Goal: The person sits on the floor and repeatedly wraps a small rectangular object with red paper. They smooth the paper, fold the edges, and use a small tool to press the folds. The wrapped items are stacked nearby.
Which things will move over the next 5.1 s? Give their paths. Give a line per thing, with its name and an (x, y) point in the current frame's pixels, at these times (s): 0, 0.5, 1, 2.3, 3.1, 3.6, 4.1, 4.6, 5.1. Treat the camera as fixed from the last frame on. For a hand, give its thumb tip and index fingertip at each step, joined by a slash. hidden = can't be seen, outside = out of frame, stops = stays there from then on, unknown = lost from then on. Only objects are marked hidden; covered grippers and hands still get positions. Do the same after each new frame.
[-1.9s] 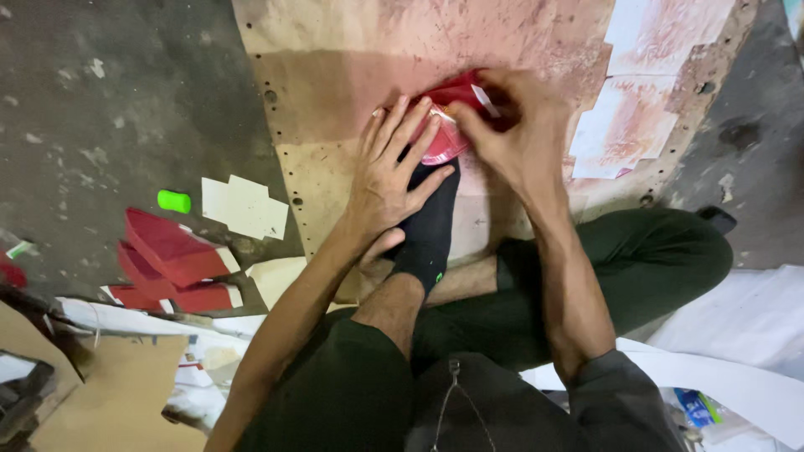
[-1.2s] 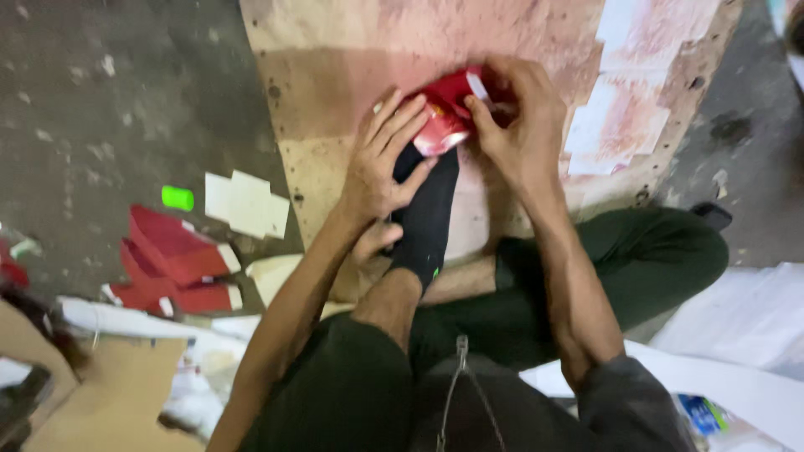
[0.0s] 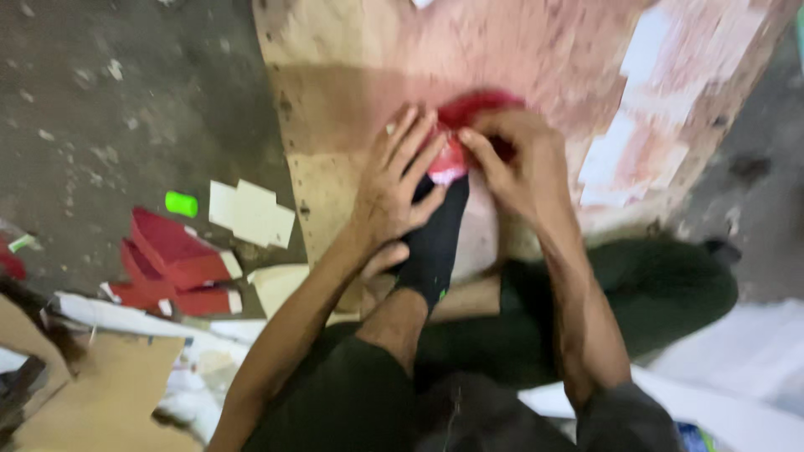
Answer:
stack of red paper box blanks: (460, 131) (456, 134) (456, 139) (455, 116) (464, 121) (452, 119) (456, 106) stops
left hand: (443, 182)/(442, 135) (443, 180)/(437, 128) (444, 179)/(434, 127) (446, 179)/(431, 127) (443, 172)/(430, 125) (439, 171)/(428, 120) (440, 168)/(425, 117) (442, 174)/(424, 123) (442, 172)/(422, 114)
right hand: (461, 136)/(481, 113) (472, 115)/(489, 91) (475, 124)/(492, 95) (474, 119)/(488, 94) (445, 145)/(479, 90) (456, 121)/(477, 97) (455, 118)/(479, 87) (455, 122)/(476, 91) (436, 141)/(466, 88)

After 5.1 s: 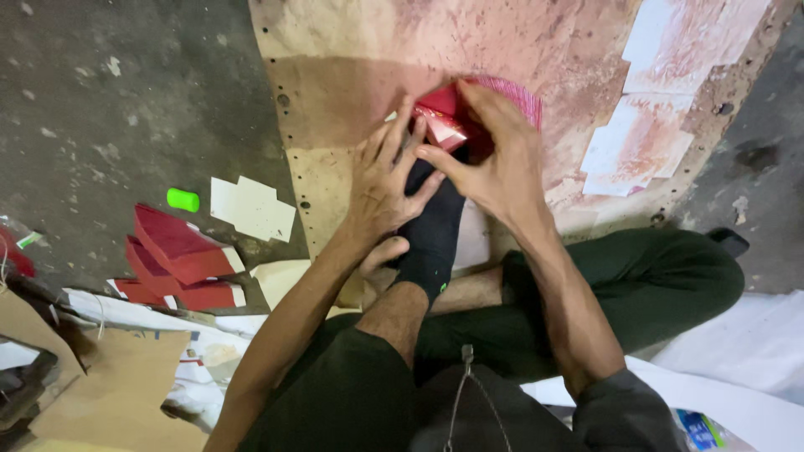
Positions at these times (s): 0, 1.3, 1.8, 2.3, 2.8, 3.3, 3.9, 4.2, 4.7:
stack of red paper box blanks: (455, 113) (449, 96) (446, 109) (456, 102) (451, 113) (474, 114) (499, 142) (510, 124) (504, 130)
left hand: (443, 174)/(422, 116) (445, 161)/(420, 110) (441, 161)/(423, 121) (436, 154)/(416, 113) (421, 148)/(406, 118) (469, 189)/(473, 124) (462, 197)/(470, 126) (481, 193)/(493, 119) outside
right hand: (435, 142)/(464, 90) (443, 125)/(465, 94) (449, 120)/(468, 89) (437, 124)/(460, 102) (455, 114)/(469, 90) (488, 136)/(503, 110) (505, 121)/(520, 100) (507, 123)/(528, 103) (563, 111)/(596, 83)

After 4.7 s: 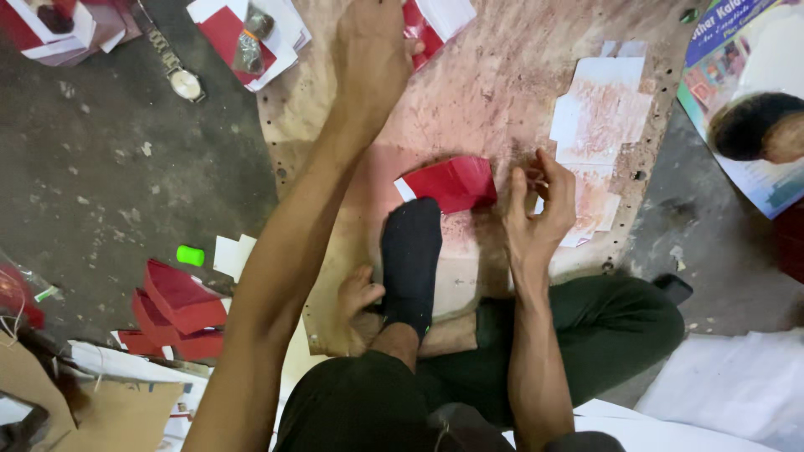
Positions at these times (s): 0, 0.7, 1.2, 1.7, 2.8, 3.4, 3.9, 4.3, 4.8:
stack of red paper box blanks: (432, 25) (466, 170) (441, 201) (455, 209) (449, 197) (450, 187) (452, 183) (452, 185) (451, 189)
left hand: (417, 35)/(401, 2) (452, 169)/(437, 142) (429, 215)/(425, 189) (433, 209)/(445, 186) (429, 227)/(442, 195) (427, 225)/(438, 191) (438, 224)/(440, 184) (441, 227)/(439, 187) (444, 229)/(438, 187)
right hand: (518, 170)/(539, 148) (484, 186)/(489, 169) (459, 206)/(475, 216) (459, 205)/(476, 213) (479, 190)/(498, 167) (475, 181)/(496, 164) stops

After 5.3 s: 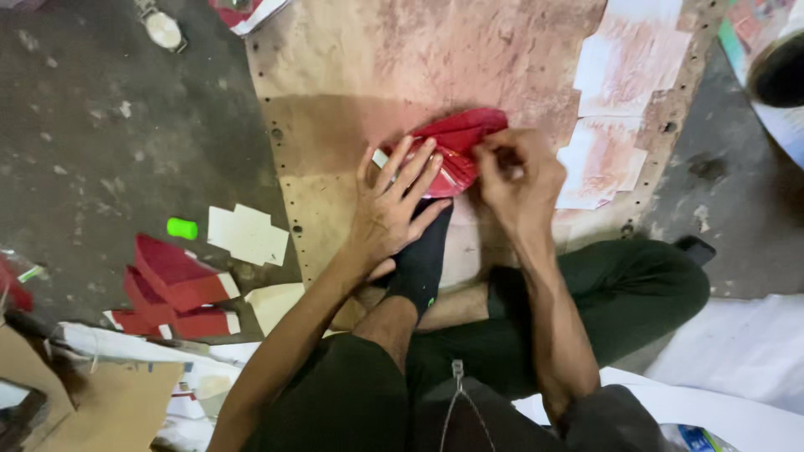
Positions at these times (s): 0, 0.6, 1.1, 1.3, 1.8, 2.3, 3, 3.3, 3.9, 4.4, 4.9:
stack of red paper box blanks: (452, 163) (452, 155) (445, 153) (443, 153) (443, 131) (440, 141) (439, 140) (433, 145) (429, 138) stops
left hand: (445, 194)/(438, 147) (444, 195)/(437, 148) (446, 190)/(434, 140) (445, 189)/(432, 139) (441, 188)/(430, 140) (440, 185)/(427, 138) (437, 183)/(423, 133) (438, 186)/(419, 132) (433, 183)/(410, 130) stops
right hand: (476, 131)/(493, 120) (475, 136)/(488, 119) (475, 132)/(491, 114) (471, 130)/(488, 115) (467, 127)/(480, 108) (459, 130)/(478, 109) (457, 128)/(469, 106) (455, 125)/(466, 109) (445, 130)/(461, 107) (440, 127)/(456, 104) (436, 126)/(450, 101)

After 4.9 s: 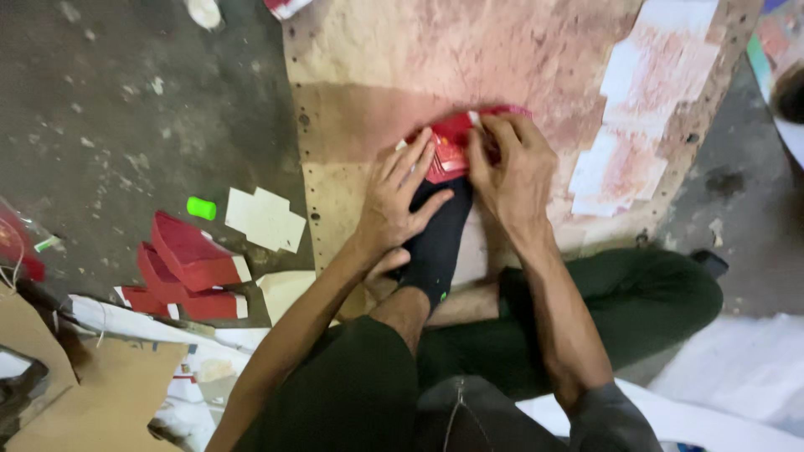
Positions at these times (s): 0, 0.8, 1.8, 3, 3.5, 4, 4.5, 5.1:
stack of red paper box blanks: (495, 113) (495, 113) (495, 113) (485, 119) (469, 133) (474, 152) (479, 155) (522, 106)
left hand: (449, 188)/(432, 135) (440, 184)/(431, 144) (442, 185)/(429, 147) (456, 173)/(454, 122) (450, 174)/(443, 131) (478, 144)/(489, 126) (469, 153)/(478, 132) (458, 160)/(479, 95)
right hand: (461, 135)/(478, 112) (458, 141)/(474, 117) (448, 149)/(468, 116) (465, 158)/(469, 126) (501, 130)/(519, 118) (512, 138)/(525, 110) (517, 118)/(520, 92) (434, 188)/(495, 108)

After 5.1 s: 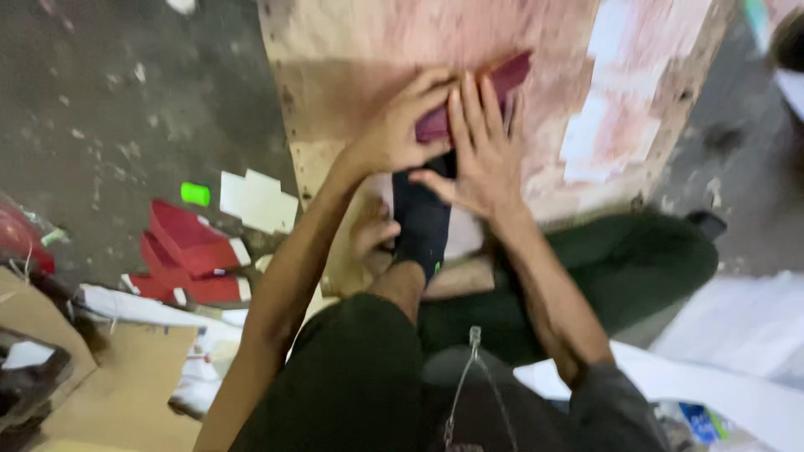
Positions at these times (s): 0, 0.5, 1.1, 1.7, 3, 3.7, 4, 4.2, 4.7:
stack of red paper box blanks: (470, 105) (451, 117) (463, 116) (483, 178) (306, 209) (183, 298) (146, 320) (155, 290) (171, 256)
small bright green plastic cap: (195, 193) (195, 193) (195, 193) (195, 193) (195, 193) (195, 193) (117, 231) (118, 189) (118, 189)
left hand: (437, 167)/(449, 104) (461, 157)/(439, 102) (433, 124)/(436, 104) (479, 185)/(470, 158) (323, 228)/(326, 209) (207, 321)/(208, 312) (168, 346)/(168, 324) (195, 313)/(185, 296) (232, 298)/(205, 295)
right hand: (414, 195)/(463, 114) (472, 173)/(515, 89) (453, 171)/(465, 113) (592, 115)/(520, 149) (310, 204)/(288, 154) (220, 226)/(200, 186) (197, 263)/(156, 257) (189, 290)/(177, 225) (218, 261)/(192, 212)

